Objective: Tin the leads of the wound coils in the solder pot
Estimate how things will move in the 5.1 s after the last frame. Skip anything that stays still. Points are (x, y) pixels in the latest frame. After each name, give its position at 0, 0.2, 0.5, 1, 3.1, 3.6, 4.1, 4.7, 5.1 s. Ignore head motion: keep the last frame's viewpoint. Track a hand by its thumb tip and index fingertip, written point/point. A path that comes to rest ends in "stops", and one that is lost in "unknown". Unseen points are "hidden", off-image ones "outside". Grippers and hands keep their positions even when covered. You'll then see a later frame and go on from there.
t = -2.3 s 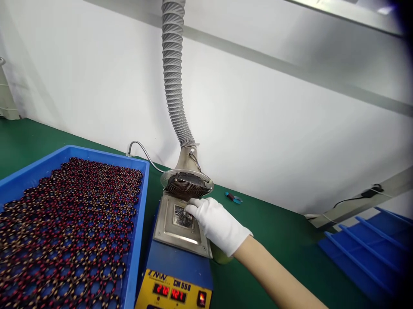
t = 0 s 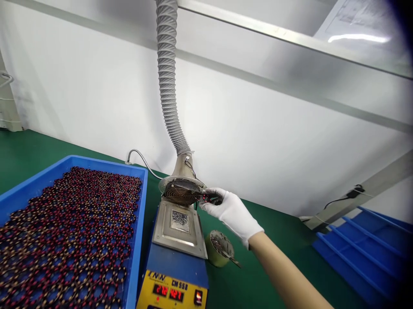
wound coil with red and copper wire: (212, 198) (211, 201) (211, 200) outside hidden hidden hidden hidden hidden
right hand: (202, 203)/(199, 194) (199, 206)/(199, 199) (198, 200)/(198, 193) outside outside unknown

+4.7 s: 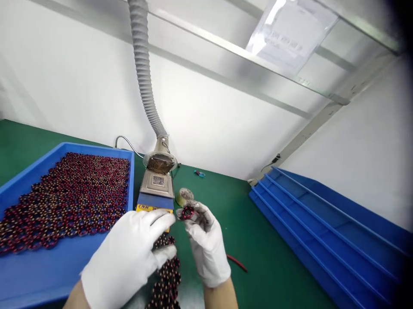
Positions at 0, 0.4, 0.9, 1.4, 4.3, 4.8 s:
wound coil with red and copper wire: (187, 213) (163, 208) (157, 204) (150, 200) (193, 203) (191, 199)
left hand: (167, 244)/(173, 220) (152, 213)/(162, 202) unknown
right hand: (187, 220)/(191, 206) (159, 208)/(165, 194) unknown

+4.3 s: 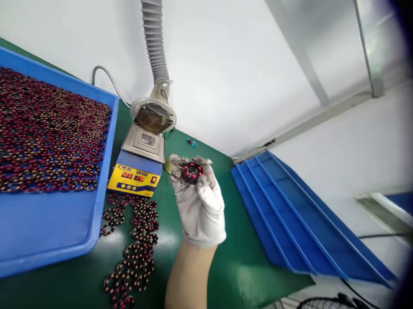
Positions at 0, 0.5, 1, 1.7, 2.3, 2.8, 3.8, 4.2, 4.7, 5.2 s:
wound coil with red and copper wire: (191, 173) (199, 168) (204, 170) (162, 189) (163, 178) (154, 191) (163, 177) (161, 187) (163, 188) (154, 191)
right hand: (200, 181)/(205, 161) (209, 171)/(205, 155) (221, 173)/(216, 159) (176, 189)/(165, 176) (179, 174)/(170, 166) (169, 189)/(160, 172) (153, 181)/(171, 172) (147, 196)/(166, 201) (151, 195)/(171, 206) (144, 195)/(159, 210)

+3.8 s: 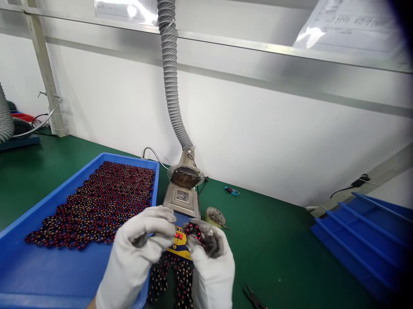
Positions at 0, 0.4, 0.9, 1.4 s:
wound coil with red and copper wire: (194, 234) (191, 242) (192, 243) (186, 245)
left hand: (166, 233)/(172, 231) (173, 221)/(173, 219) (171, 224)/(169, 213) (173, 222)/(170, 213)
right hand: (186, 237)/(200, 230) (182, 249)/(193, 252) (184, 248)/(197, 258) (180, 247)/(190, 260)

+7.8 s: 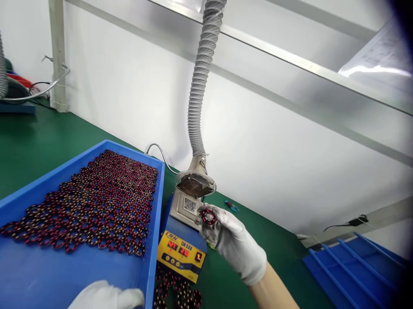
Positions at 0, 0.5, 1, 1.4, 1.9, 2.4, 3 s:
wound coil with red and copper wire: (208, 217) (98, 256) hidden hidden hidden hidden hidden
wound coil with red and copper wire: hidden hidden hidden hidden (201, 304) outside outside
right hand: (213, 210)/(204, 211) (85, 264)/(87, 258) (85, 254)/(81, 241) outside/(150, 308) (188, 307)/(193, 303) outside/(251, 292) (272, 302)/(255, 277)

